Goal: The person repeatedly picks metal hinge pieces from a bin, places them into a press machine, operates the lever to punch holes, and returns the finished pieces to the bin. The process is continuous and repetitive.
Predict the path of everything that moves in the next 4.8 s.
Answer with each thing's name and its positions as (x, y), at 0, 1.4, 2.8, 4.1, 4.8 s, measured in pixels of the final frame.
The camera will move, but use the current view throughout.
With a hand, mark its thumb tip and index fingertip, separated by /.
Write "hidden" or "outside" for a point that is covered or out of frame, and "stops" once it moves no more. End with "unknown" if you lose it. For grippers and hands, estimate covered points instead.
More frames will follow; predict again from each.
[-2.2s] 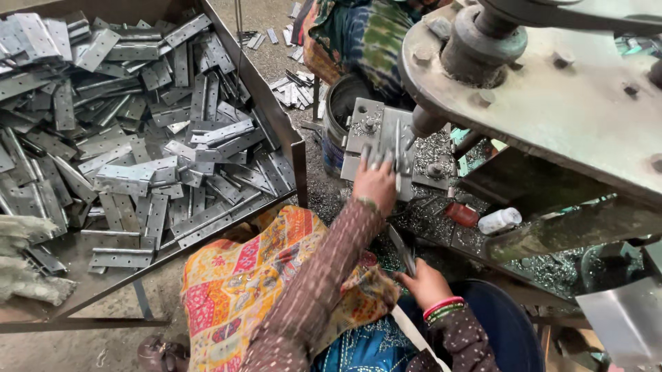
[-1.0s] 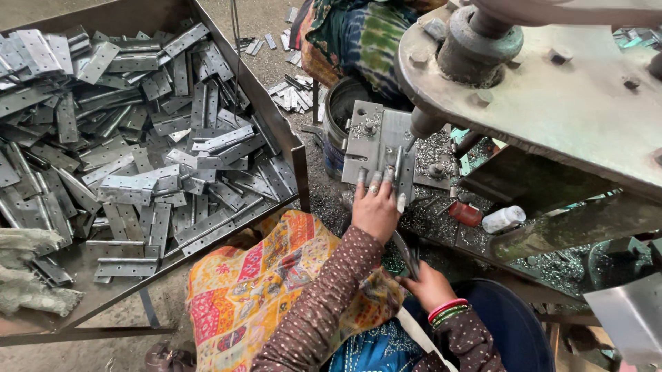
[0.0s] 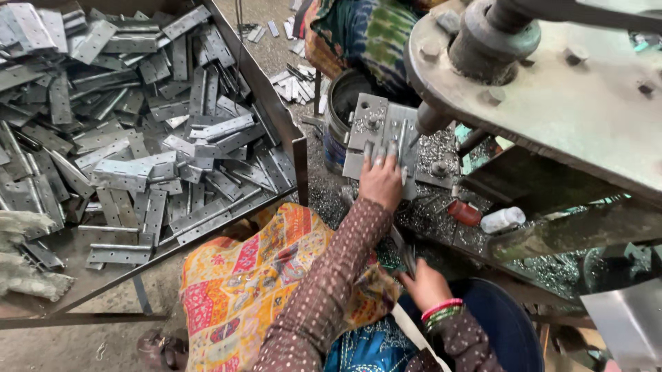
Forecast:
metal press lever: (403, 251) (416, 257) (402, 260) (395, 261) (405, 252)
steel hinge leaf: (396, 143) (402, 127) (402, 127) hidden hidden
steel hinge leaf: hidden (204, 201) (396, 165) (395, 139) (395, 138)
left hand: (395, 171)/(393, 164) (212, 211)/(216, 202) (395, 190)/(391, 177) (397, 162)/(395, 154) (391, 173)/(393, 168)

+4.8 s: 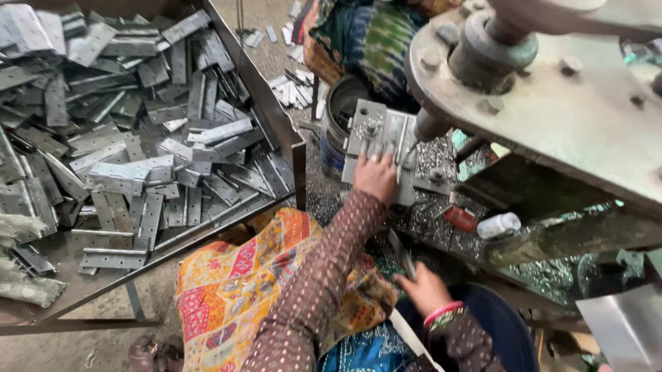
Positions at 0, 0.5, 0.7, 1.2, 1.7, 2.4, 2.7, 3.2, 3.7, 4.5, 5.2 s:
metal press lever: (402, 255) (398, 258) (402, 254) (402, 257) (405, 263) (406, 258) (401, 263) (399, 267) (397, 267) (416, 261) (416, 261)
steel hinge leaf: (396, 142) (395, 132) (389, 165) (417, 158) (394, 175) (396, 156) (394, 152) (395, 158) (397, 146) (401, 130) (401, 130)
orange patterned cloth: (248, 284) (248, 284) (248, 284) (248, 284) (248, 284) (248, 284) (248, 284) (248, 284) (248, 284) (278, 294) (262, 306)
left hand: (391, 176)/(394, 171) (391, 163)/(390, 160) (390, 202)/(387, 190) (418, 179)/(414, 173) (398, 208)/(396, 195) (394, 183)/(394, 174) (394, 183)/(391, 176) (393, 184)/(392, 179) (392, 178)/(393, 170) (320, 238)/(321, 218) outside/(312, 334)
right hand: (401, 284)/(414, 283) (396, 278)/(407, 277) (396, 272)/(412, 274) (397, 277)/(412, 282) (398, 280)/(412, 276) (402, 282)/(416, 282) (394, 281)/(406, 280) (393, 281)/(405, 276) (394, 285)/(404, 283) (405, 295)/(406, 278) (502, 348)/(507, 343)

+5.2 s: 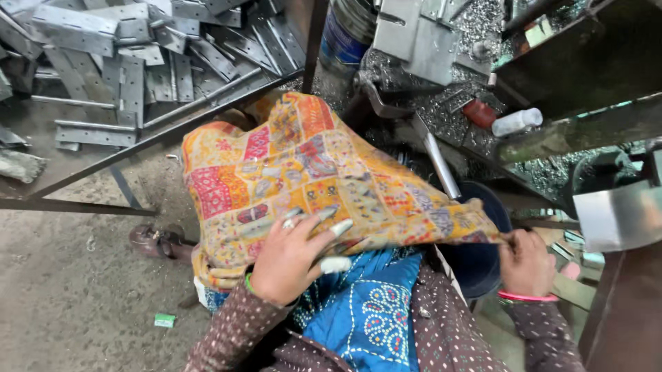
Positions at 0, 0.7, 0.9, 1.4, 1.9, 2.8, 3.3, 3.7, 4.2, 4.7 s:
metal press lever: (438, 160) (438, 160) (438, 160) (435, 157) (424, 151) (411, 163) (412, 166) (408, 167) stops
steel hinge leaf: (131, 90) (131, 90) (131, 90) (122, 63) (373, 32) (432, 46) (436, 52) (436, 35) (443, 19) outside
orange patterned cloth: (305, 186) (284, 184) stops
left hand: (339, 264)/(341, 225) (246, 221)/(256, 200) (180, 101)/(154, 80) (135, 72)/(127, 59) (342, 13)/outside (426, 81)/(421, 59) (423, 86)/(422, 70) (425, 72)/(421, 63) (432, 63)/(427, 56) (431, 39)/(425, 40)
right hand: (502, 248)/(508, 243) (466, 197)/(484, 175) (447, 189)/(468, 165) (424, 184)/(447, 180) (411, 183)/(431, 181) (395, 185)/(407, 182) (395, 187)/(406, 182) (390, 191)/(403, 184) stops

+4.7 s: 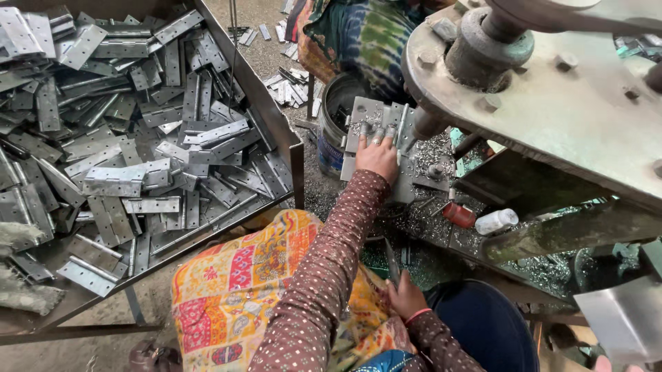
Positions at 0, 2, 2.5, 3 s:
metal press lever: (392, 263) (413, 254) (417, 255) (421, 256)
bunch of steel hinge leaves: (126, 178) (126, 178) (118, 182) (159, 203)
left hand: (392, 155)/(390, 155) (208, 188)/(186, 172) (177, 179)/(144, 166) (216, 201)/(182, 188)
right hand: (386, 282)/(402, 274) (412, 275)/(430, 258) unknown

